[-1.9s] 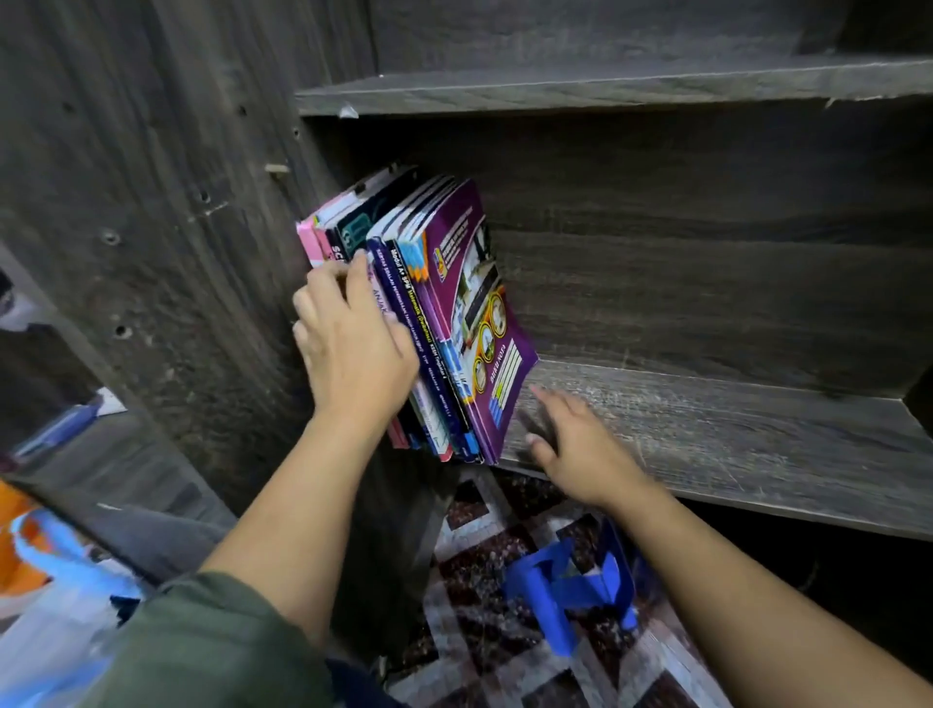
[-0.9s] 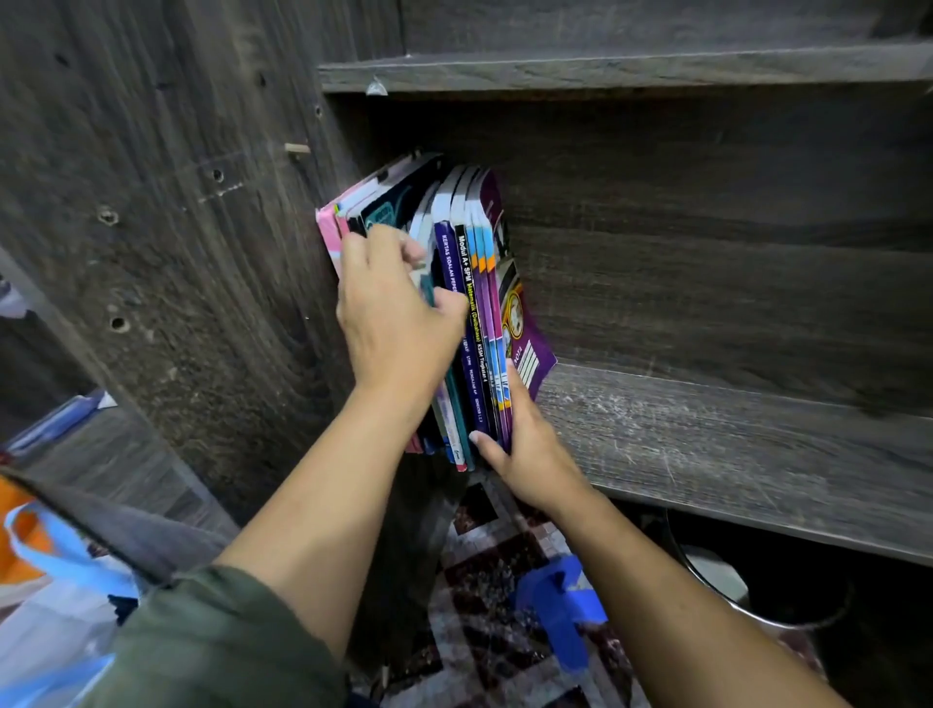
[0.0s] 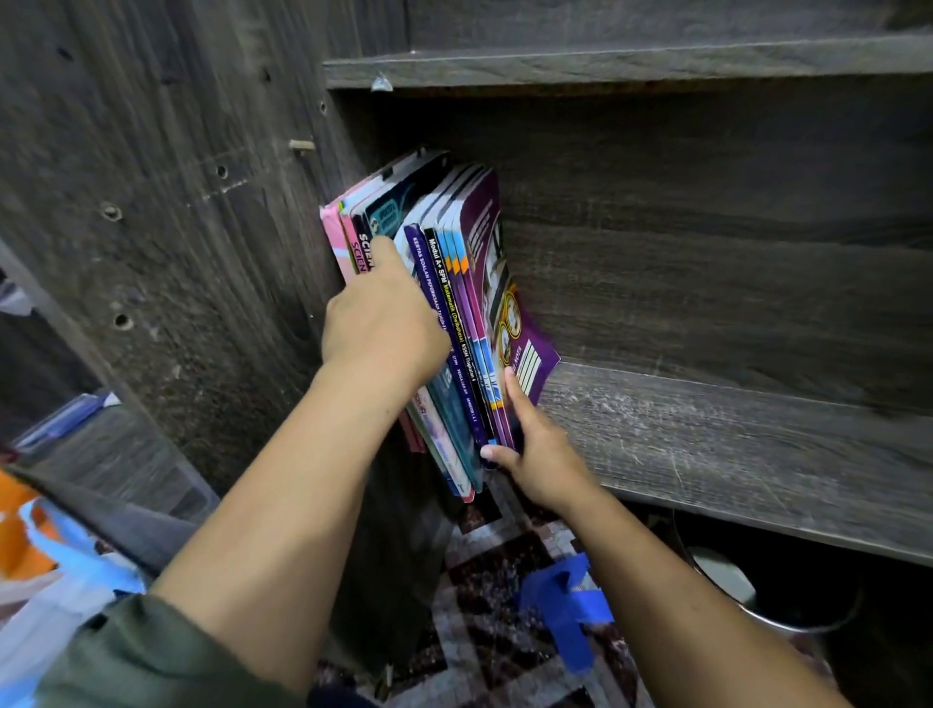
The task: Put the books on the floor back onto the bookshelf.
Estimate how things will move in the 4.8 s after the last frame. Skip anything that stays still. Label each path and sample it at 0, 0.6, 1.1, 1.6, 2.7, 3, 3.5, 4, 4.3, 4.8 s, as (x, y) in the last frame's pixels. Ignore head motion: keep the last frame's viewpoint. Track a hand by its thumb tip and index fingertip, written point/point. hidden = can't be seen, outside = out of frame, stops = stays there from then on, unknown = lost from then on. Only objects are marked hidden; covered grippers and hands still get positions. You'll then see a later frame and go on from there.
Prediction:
bunch of books with teal Pendidikan Islam cover: (439, 388) (433, 394) (392, 492) (431, 569) (510, 349) (490, 329) (479, 330) (477, 320) (493, 353) (493, 353)
left hand: (422, 311)/(386, 259) (430, 318)/(377, 314) (377, 371)/(320, 383) (438, 491)/(377, 459) (515, 247)/(482, 228) (449, 324)/(349, 278) (472, 293)/(343, 238) (459, 290)/(345, 223) (525, 373)/(469, 294) outside
right hand: (484, 448)/(508, 364) (480, 450)/(506, 368) (474, 443)/(488, 362) (550, 463)/(560, 433) (477, 469)/(523, 392) (477, 468)/(523, 382) (459, 459)/(502, 374) (489, 465)/(509, 385) (596, 479)/(601, 434) outside

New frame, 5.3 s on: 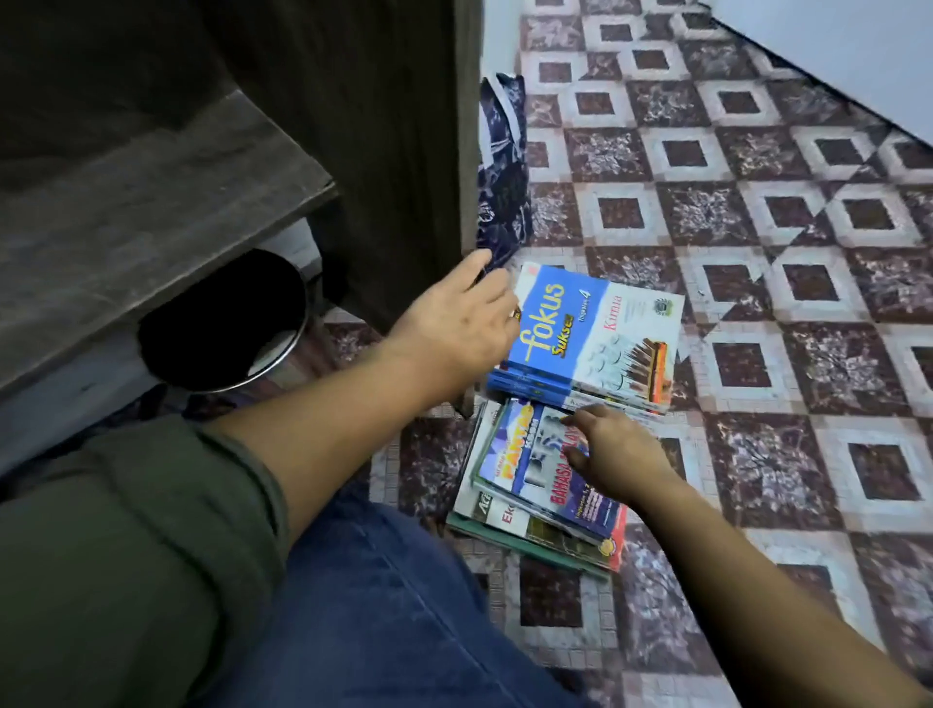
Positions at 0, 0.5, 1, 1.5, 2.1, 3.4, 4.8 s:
pair of blue Fokus books (Kimia and Biology): (595, 336) (595, 336) (597, 330) (599, 329) (605, 309) outside (62, 301)
left hand: (475, 327)/(464, 335) (473, 310)/(462, 309) (472, 315)/(466, 310) (473, 314)/(460, 323) (461, 323)/(453, 327) outside (268, 374)/(244, 333)
right hand: (564, 446)/(563, 414) (535, 402)/(533, 330) (520, 365)/(500, 348) (560, 382)/(562, 344) (595, 288)/(604, 248) (125, 254)/(109, 189) (439, 425)/(436, 413)

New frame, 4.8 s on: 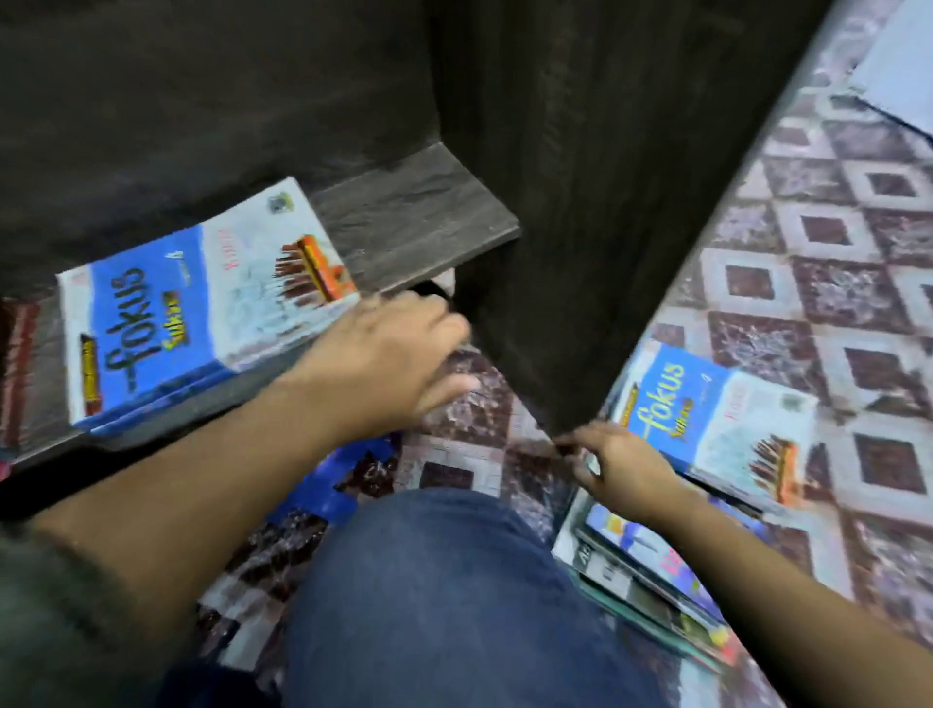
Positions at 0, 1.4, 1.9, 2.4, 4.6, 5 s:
pair of blue Fokus books (Kimia and Fizik): (717, 423) (729, 393) (764, 490) (526, 395) hidden hidden
red Cerita Hantu book: hidden (809, 408) (809, 408) (809, 408) (722, 429) (733, 414)
left hand: (476, 382)/(447, 344) (633, 368)/(615, 374) (654, 459)/(672, 397) (456, 385)/(452, 344) (647, 395)/(620, 375) (604, 381)/(595, 377)
right hand: (571, 460)/(563, 448) (701, 431)/(690, 402) (746, 472)/(734, 448) (565, 359)/(561, 318) (677, 495)/(684, 456) (689, 444)/(695, 424)

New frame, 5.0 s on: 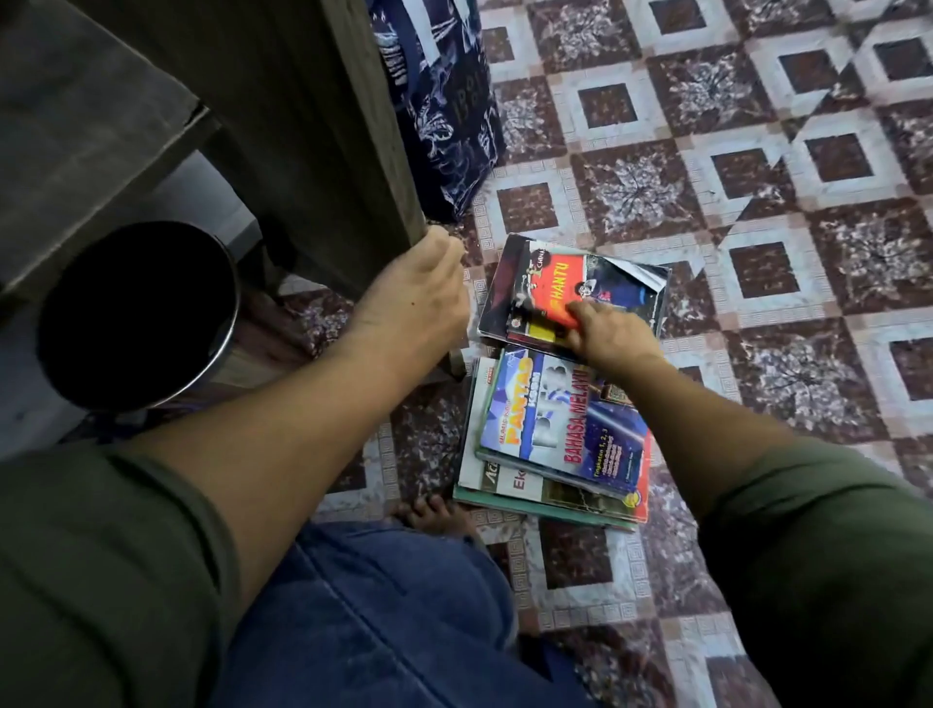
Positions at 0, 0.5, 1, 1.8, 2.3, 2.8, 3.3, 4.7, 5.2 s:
red Cerita Hantu book: (586, 293) (571, 419) (562, 427) (562, 427) (562, 427) (562, 427) (562, 427) hidden hidden
yellow and grey Cerita Hantu book: (547, 330) (547, 330) (591, 300) (590, 287) (579, 374) (563, 427) stops
black Hot Tips book: (500, 289) (500, 289) (500, 289) (500, 289) (500, 289) (500, 289) (578, 294) (640, 290) (584, 373)
left hand: (427, 302)/(417, 299) (426, 293)/(421, 289) (427, 294)/(420, 291) (435, 298)/(420, 292) (435, 295)/(423, 286) (438, 298)/(424, 295) (437, 293)/(413, 296) (480, 316)/(479, 277) (479, 334)/(488, 312)
right hand: (567, 327)/(572, 302) (548, 462)/(548, 416) (574, 348)/(559, 314) (571, 304)/(544, 271) (571, 400)/(548, 332) (503, 354)/(520, 335) (507, 328)/(519, 274) (615, 286)/(586, 270) (597, 387)/(608, 374)

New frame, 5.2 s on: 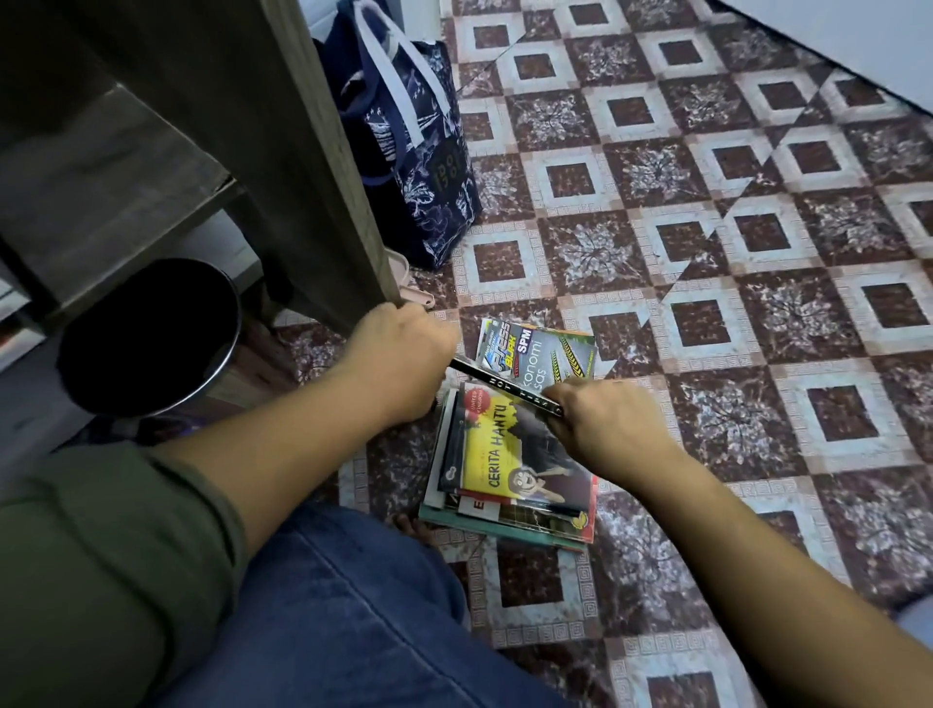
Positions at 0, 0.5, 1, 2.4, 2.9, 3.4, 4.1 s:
yellow and grey Cerita Hantu book: (520, 451) (520, 451) (520, 451) (520, 451) (520, 451) (522, 440) (554, 329)
black Hot Tips book: (503, 385) (439, 434) outside outside outside hidden hidden
left hand: (435, 358)/(444, 342) (378, 387)/(395, 379) outside (60, 349)/(51, 278) (400, 294)/(404, 270) unknown
right hand: (530, 406)/(543, 397) (466, 418)/(437, 367) outside (263, 357)/(241, 320) (500, 496)/(492, 432) (522, 484)/(481, 427) (547, 341)/(549, 312)

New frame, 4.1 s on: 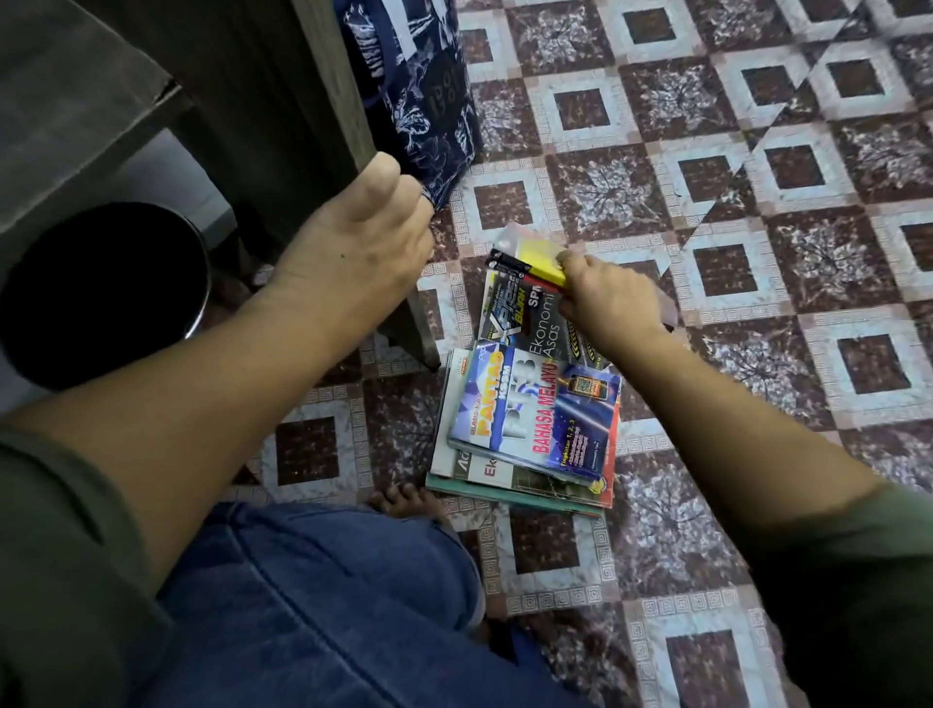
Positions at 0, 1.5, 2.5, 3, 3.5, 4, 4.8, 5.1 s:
yellow and grey Cerita Hantu book: (579, 277) (558, 321) (558, 321) hidden hidden hidden hidden hidden
blue Bahasa Melayu book: (536, 413) (534, 409) (589, 271) (646, 296) stops
colourful comic book: hidden hidden (533, 424) (530, 418) (534, 394) (579, 263) (563, 299) (563, 299)
Ekonomi Malaysia textbook bunched with a green book: (507, 474) (507, 474) (507, 474) (507, 474) (507, 474) (507, 474) (527, 429) (532, 427)
right hand: (568, 293)/(570, 259) (521, 435)/(511, 393) (590, 290)/(573, 248) (498, 453)/(497, 405) (522, 419)/(505, 397) (558, 314)/(540, 256) (494, 491)/(489, 428) (510, 479)/(488, 433)

